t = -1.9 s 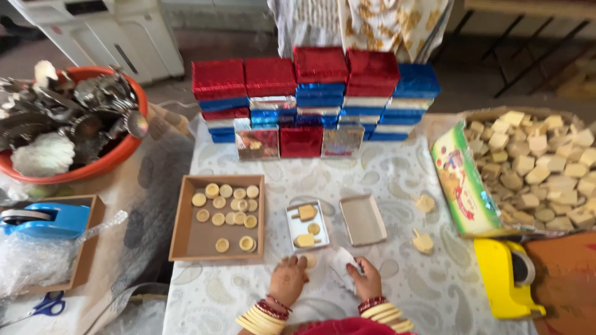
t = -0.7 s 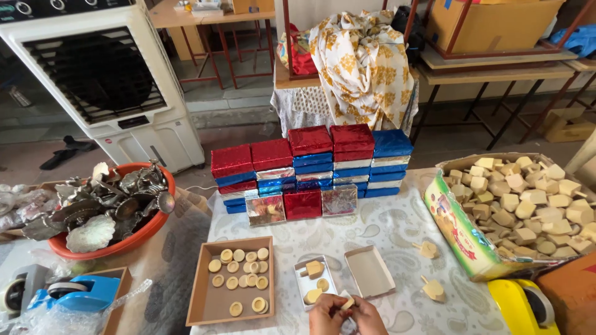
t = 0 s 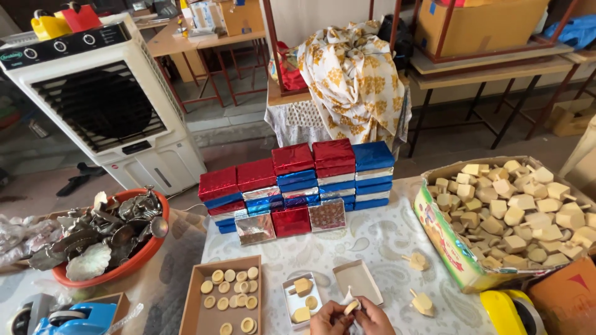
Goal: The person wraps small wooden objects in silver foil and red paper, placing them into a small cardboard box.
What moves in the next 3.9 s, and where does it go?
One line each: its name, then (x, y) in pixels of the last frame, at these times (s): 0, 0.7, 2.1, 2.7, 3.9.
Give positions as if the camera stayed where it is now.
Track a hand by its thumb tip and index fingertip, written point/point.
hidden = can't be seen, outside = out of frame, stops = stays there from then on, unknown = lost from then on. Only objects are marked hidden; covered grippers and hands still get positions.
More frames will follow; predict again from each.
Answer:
white wiping cloth: (353, 321) (357, 324) (365, 323) (363, 320) (372, 326)
small white box base with wooden pieces: (303, 299) (303, 299) (303, 299) (303, 299) (302, 286)
round wooden disc: (351, 307) (355, 308) (363, 306) (361, 308) (333, 331)
left hand: (351, 317)/(348, 312) (354, 314)/(349, 306) (361, 313)/(358, 306) (356, 311)/(353, 304) (306, 296)/(306, 290)
right hand: (354, 312)/(348, 299) (360, 313)/(359, 296) (367, 313)/(365, 298) (370, 317)/(367, 299) (378, 322)/(375, 317)

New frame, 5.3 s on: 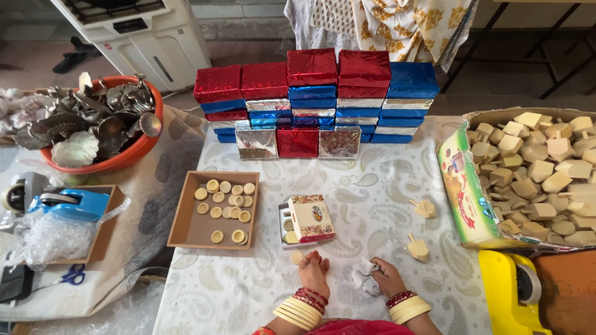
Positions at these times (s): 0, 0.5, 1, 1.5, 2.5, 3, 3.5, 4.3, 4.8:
white wiping cloth: (365, 277) (366, 278) (367, 279) (365, 280) (333, 223) (329, 223) (325, 239) (334, 220) (316, 218)
floral printed box lid: (311, 218) (318, 219) (298, 224) (301, 223) (328, 236) (322, 239) (337, 231) (328, 235) (338, 227)
small white box base with wooden pieces: (292, 226) (292, 226) (301, 240) hidden hidden hidden hidden hidden hidden
left hand: (314, 253)/(313, 252) (315, 227)/(290, 214) (289, 228)/(273, 223) (305, 223)/(281, 206) (331, 258)/(312, 223) (331, 257)/(303, 222) stops
right hand: (371, 271)/(366, 268) (372, 273)/(367, 268) (373, 275)/(367, 270) (371, 275)/(366, 269) (336, 231)/(343, 213) (325, 253)/(329, 226) (335, 258)/(330, 248) (334, 240)/(337, 218) (318, 247)/(313, 223)

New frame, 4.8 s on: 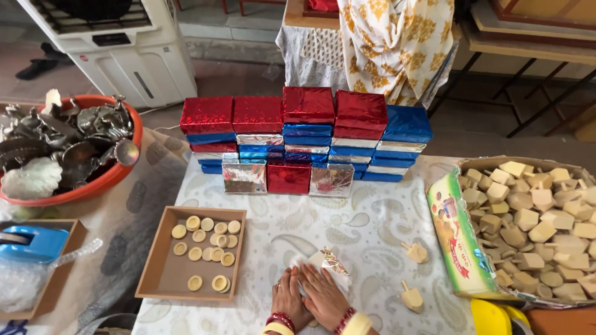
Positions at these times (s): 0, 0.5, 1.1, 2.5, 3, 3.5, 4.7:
white wiping cloth: (304, 265) (298, 262) (327, 256) (332, 279) (326, 265) (332, 273) hidden
floral printed box lid: (324, 273) (306, 291) (314, 282) (322, 289) (313, 280) stops
left hand: (316, 307)/(292, 267) (317, 313)/(287, 271) (315, 310)/(291, 271) (335, 317)/(312, 261) (315, 309)/(300, 269) (311, 306)/(294, 272) (311, 305)/(292, 271)
right hand: (305, 300)/(300, 272) (302, 275)/(297, 262) (330, 268)/(334, 252) (337, 315)/(333, 288) (325, 282)/(321, 268) (328, 279)/(320, 272) (323, 267)/(320, 263)

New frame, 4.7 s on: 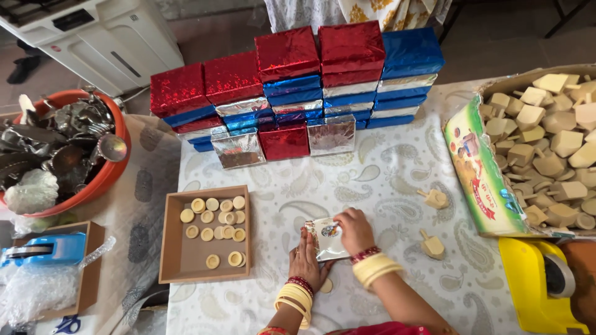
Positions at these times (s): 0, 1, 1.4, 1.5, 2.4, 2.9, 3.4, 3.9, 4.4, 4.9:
floral printed box lid: (329, 238) (334, 233) (336, 234) (333, 233) (327, 236) (328, 235) (331, 234) (335, 236) (332, 234) (333, 226)
right hand: (338, 224)/(334, 221) (343, 246)/(342, 246) (320, 242)/(315, 239) (331, 256)/(327, 253) (328, 224)/(323, 220) (336, 217)/(332, 213) (345, 226)/(340, 222) (350, 249)/(345, 244) (341, 259)/(340, 257) (318, 246)/(316, 244)

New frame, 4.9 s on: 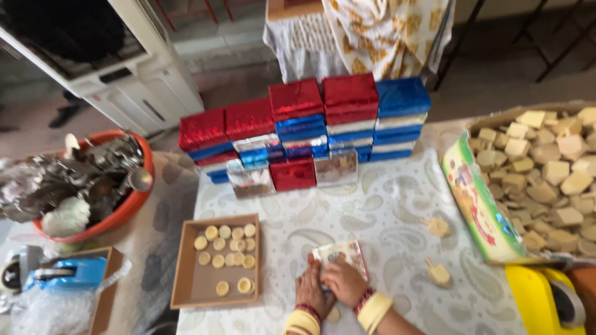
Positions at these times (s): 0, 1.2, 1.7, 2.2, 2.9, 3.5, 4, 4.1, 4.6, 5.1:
white wiping cloth: hidden hidden (352, 241) (354, 246) (358, 253) (340, 278) (422, 286) (430, 297) (438, 319) (384, 322)
floral printed box lid: (340, 262) (337, 270) (337, 268) (345, 272) stops
round wooden disc: (332, 315) (332, 315) (332, 315) (332, 315) (332, 315) (332, 315) (332, 315) (334, 322) (415, 321) (416, 300)
left hand: (333, 294)/(312, 260) (339, 296)/(316, 267) (335, 293)/(319, 271) (338, 298)/(322, 272) (336, 297)/(317, 269) (328, 295)/(318, 267) (329, 307)/(309, 276) (327, 314)/(315, 293) (417, 327)/(422, 307) (277, 255)/(271, 243)
right hand: (326, 281)/(323, 280) (351, 258)/(350, 258) (354, 241)/(355, 237) (370, 263)/(370, 261) (363, 258)/(355, 250) (342, 296)/(338, 294) (431, 312)/(429, 304) (439, 322)/(437, 315) (439, 320)/(442, 312) outside

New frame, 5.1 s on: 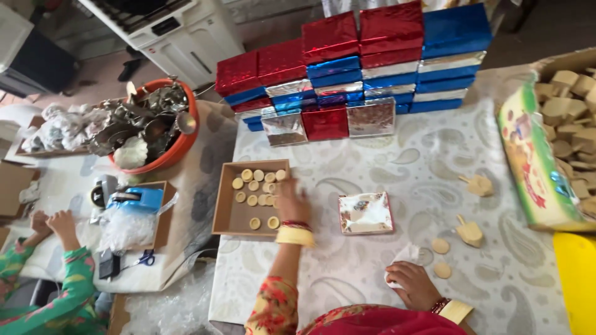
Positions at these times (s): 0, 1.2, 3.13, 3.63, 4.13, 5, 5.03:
white wiping cloth: (402, 263) (401, 265) (451, 292) (451, 292) (451, 292) hidden hidden
red and silver foil sheet: hidden hidden outside outside outside (459, 331) (464, 329)
left hand: (302, 191)/(296, 180) (278, 203)/(270, 187) unknown
right hand: (394, 292)/(389, 281) (392, 288)/(386, 278) outside outside outside (550, 331)/(556, 325) outside

